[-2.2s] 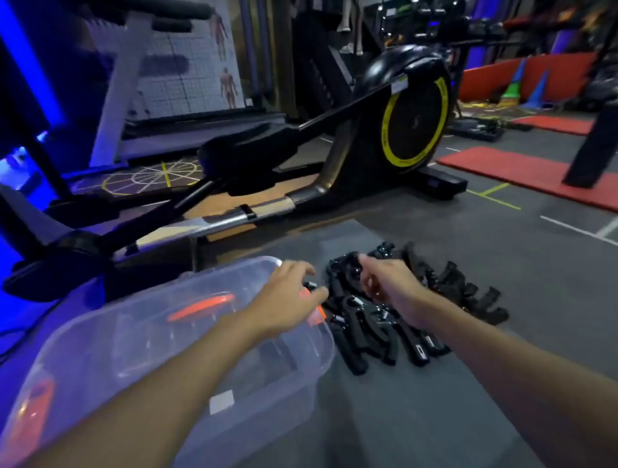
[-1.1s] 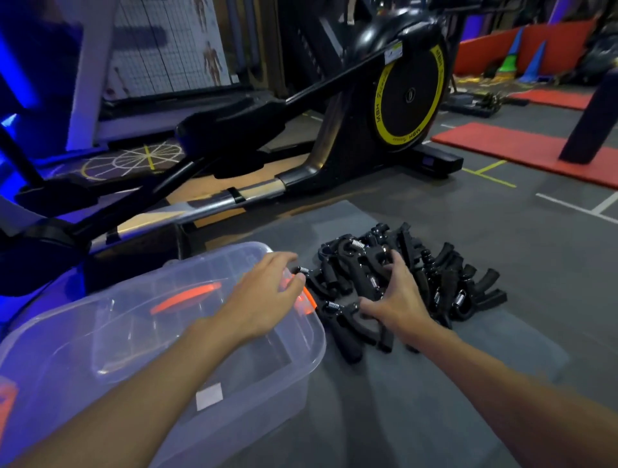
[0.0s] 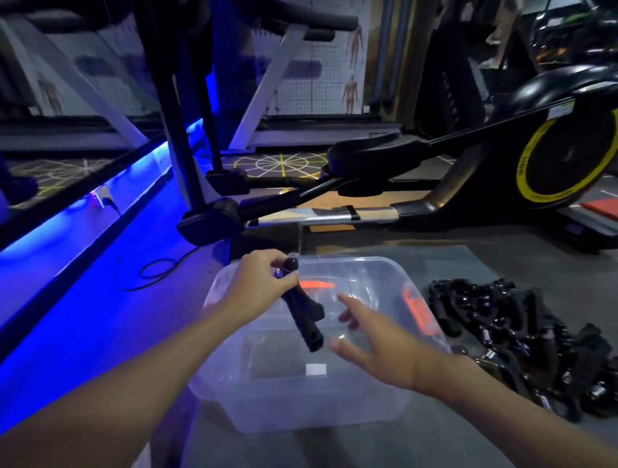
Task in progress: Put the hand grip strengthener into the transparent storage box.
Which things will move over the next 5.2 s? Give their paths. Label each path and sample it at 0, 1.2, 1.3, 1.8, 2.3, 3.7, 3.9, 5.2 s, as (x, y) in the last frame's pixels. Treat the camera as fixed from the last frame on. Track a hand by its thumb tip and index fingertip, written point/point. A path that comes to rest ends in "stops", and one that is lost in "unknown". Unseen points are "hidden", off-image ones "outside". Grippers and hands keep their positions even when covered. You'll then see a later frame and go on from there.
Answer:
black hand grip strengthener: (301, 306) (245, 359) (243, 359) (238, 353) (240, 363) (269, 357) stops
left hand: (295, 277)/(294, 273) (241, 322)/(251, 322) (241, 321)/(250, 323) (231, 297)/(235, 270) (233, 293)/(232, 270) (275, 321)/(272, 301) (277, 320)/(275, 298) (503, 346)/(478, 307)
right hand: (326, 343)/(334, 292) (299, 379)/(307, 368) (300, 379)/(308, 369) (259, 344)/(266, 332) (237, 372)/(239, 330) (404, 339)/(429, 286) (410, 340)/(435, 288) (481, 396)/(527, 374)

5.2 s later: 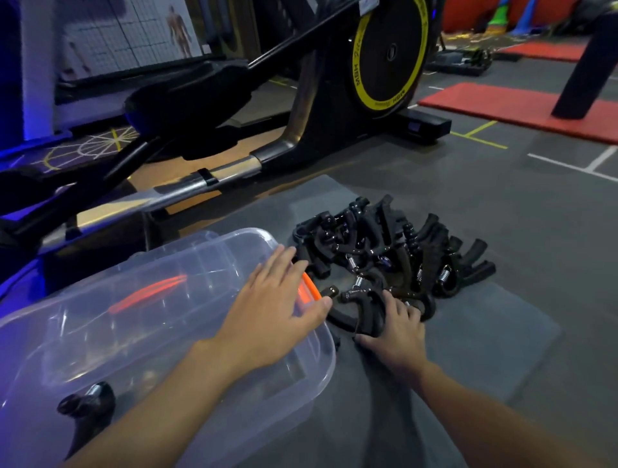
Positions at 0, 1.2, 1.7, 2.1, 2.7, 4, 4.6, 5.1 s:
black hand grip strengthener: (361, 309) (380, 267) (195, 263) (68, 345) (87, 427) (61, 428) (80, 445) (81, 444)
left hand: (326, 297)/(307, 253) (301, 262)/(294, 231) (142, 283)/(134, 252) (35, 346)/(33, 321) (71, 385)/(52, 384) (28, 379)/(33, 359) (4, 388)/outside (4, 389)/outside
right hand: (353, 333)/(387, 289) (355, 299)/(400, 252) (163, 330)/(236, 222) (5, 431)/(91, 304) (99, 432)/(128, 388) (56, 467)/(41, 375) (81, 464)/(64, 399) outside/(60, 414)

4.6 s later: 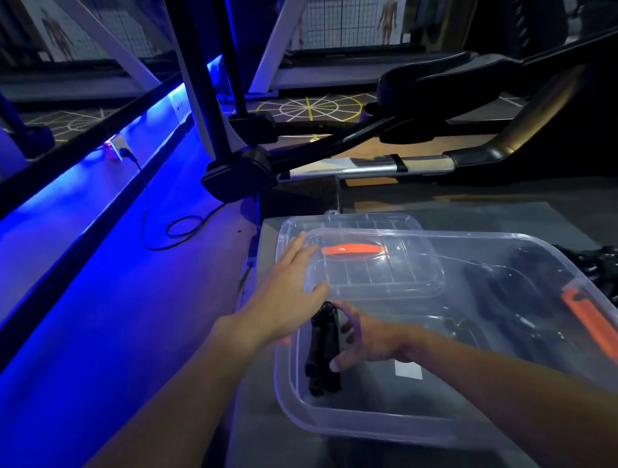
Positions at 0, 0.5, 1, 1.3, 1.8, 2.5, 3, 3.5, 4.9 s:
black hand grip strengthener: (331, 348) (330, 348) (330, 345) (335, 333) stops
black hand grip strengthener: hidden hidden hidden hidden hidden outside outside outside (375, 316)
left hand: (323, 282)/(317, 240) (325, 283)/(321, 243) (326, 282)/(322, 244) (337, 274)/(331, 238) outside/(600, 278) outside outside (617, 255)/(596, 274) (375, 257)/(376, 240)
right hand: (338, 365)/(327, 308) (314, 374)/(317, 316) (317, 378)/(319, 312) (355, 338)/(366, 278) outside outside outside outside (363, 350)/(353, 234)

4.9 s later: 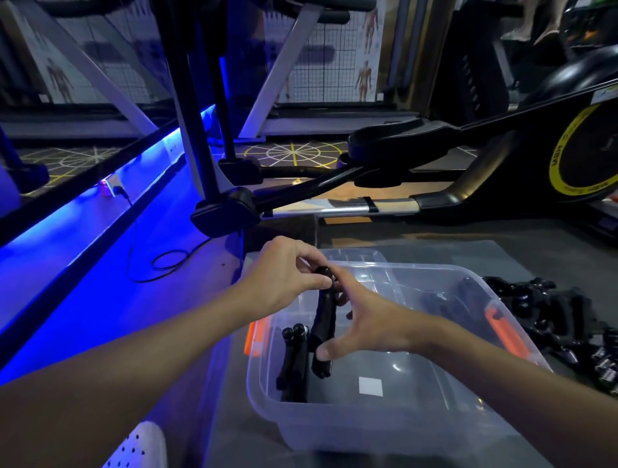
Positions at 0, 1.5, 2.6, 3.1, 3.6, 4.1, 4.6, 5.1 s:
black hand grip strengthener: (323, 322) (312, 365) (313, 365) stops
black hand grip strengthener: (546, 385) (546, 385) (546, 385) (546, 385) (546, 385) (533, 389) outside (490, 331)
left hand: (330, 281)/(330, 268) (270, 343)/(274, 284) (276, 338)/(278, 282) (434, 305)/(425, 285) (558, 358)/(539, 321) (562, 358)/(543, 318) (571, 328)/(556, 305) (469, 274)/(446, 262)
right hand: (317, 352)/(313, 263) (300, 391)/(307, 326) (306, 379)/(321, 316) (479, 280)/(472, 275) (558, 383)/(569, 386) (513, 397)/(530, 407) outside (475, 337)/(480, 321)

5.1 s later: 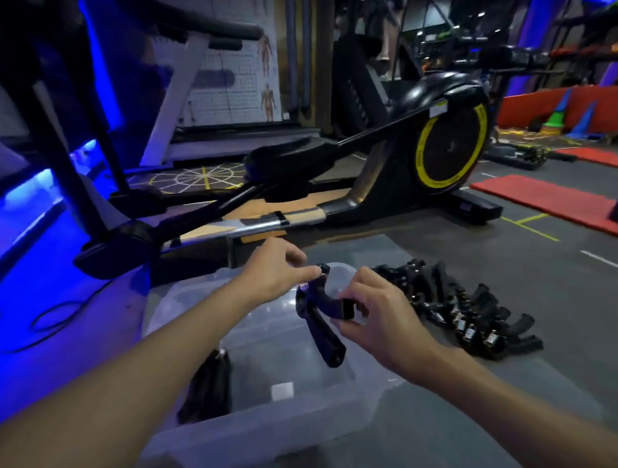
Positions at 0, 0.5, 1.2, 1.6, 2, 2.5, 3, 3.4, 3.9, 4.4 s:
black hand grip strengthener: (323, 314) (249, 350) (227, 382) (229, 384) (229, 384) hidden hidden hidden hidden hidden
black hand grip strengthener: hidden hidden hidden hidden hidden hidden (520, 334) (520, 334) (519, 341) (510, 356)
left hand: (323, 269)/(310, 262) (258, 318)/(250, 323) (228, 357)/(225, 349) (228, 358)/(227, 349) (229, 355)/(230, 345) (356, 274)/(356, 278) (417, 290)/(405, 296) (417, 292)/(406, 301) (416, 294)/(406, 305) (412, 293)/(398, 309)
right hand: (328, 320)/(330, 307) (253, 357)/(258, 337) (269, 352)/(276, 345) (267, 353)/(275, 348) (269, 354)/(276, 353) (392, 278)/(400, 296) (453, 303)/(481, 288) (444, 312)/(466, 292) (455, 332)/(460, 295) (447, 362)/(445, 316)

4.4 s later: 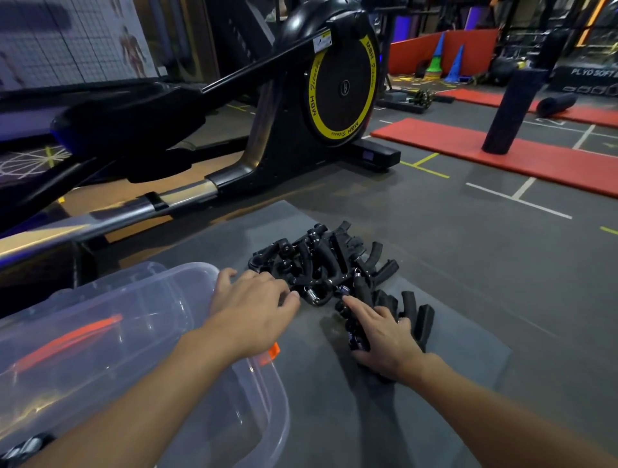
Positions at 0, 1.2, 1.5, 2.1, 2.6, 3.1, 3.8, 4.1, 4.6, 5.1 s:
black hand grip strengthener: (416, 331) (406, 289) (351, 250) outside outside outside (44, 444) stops
black hand grip strengthener: (398, 323) (391, 350) (391, 350) (391, 350) (391, 350) (391, 350) (391, 350) (391, 350) (391, 354) (397, 326)
left hand: (292, 287)/(280, 310) (287, 284)/(280, 304) (291, 259)/(291, 260) outside (32, 422)/(20, 431) (35, 457)/(28, 459) (90, 387)/(98, 373) (262, 316)/(259, 302) (280, 325)/(284, 310) (276, 320)/(281, 317)
right hand: (354, 349)/(345, 294) (401, 274)/(404, 246) (358, 225)/(373, 209) (24, 362)/(48, 314) (161, 358)/(172, 307) (190, 347)/(186, 300) (194, 326)/(198, 288) (321, 322)/(335, 322) (370, 375)/(388, 320) (384, 342)/(395, 319)

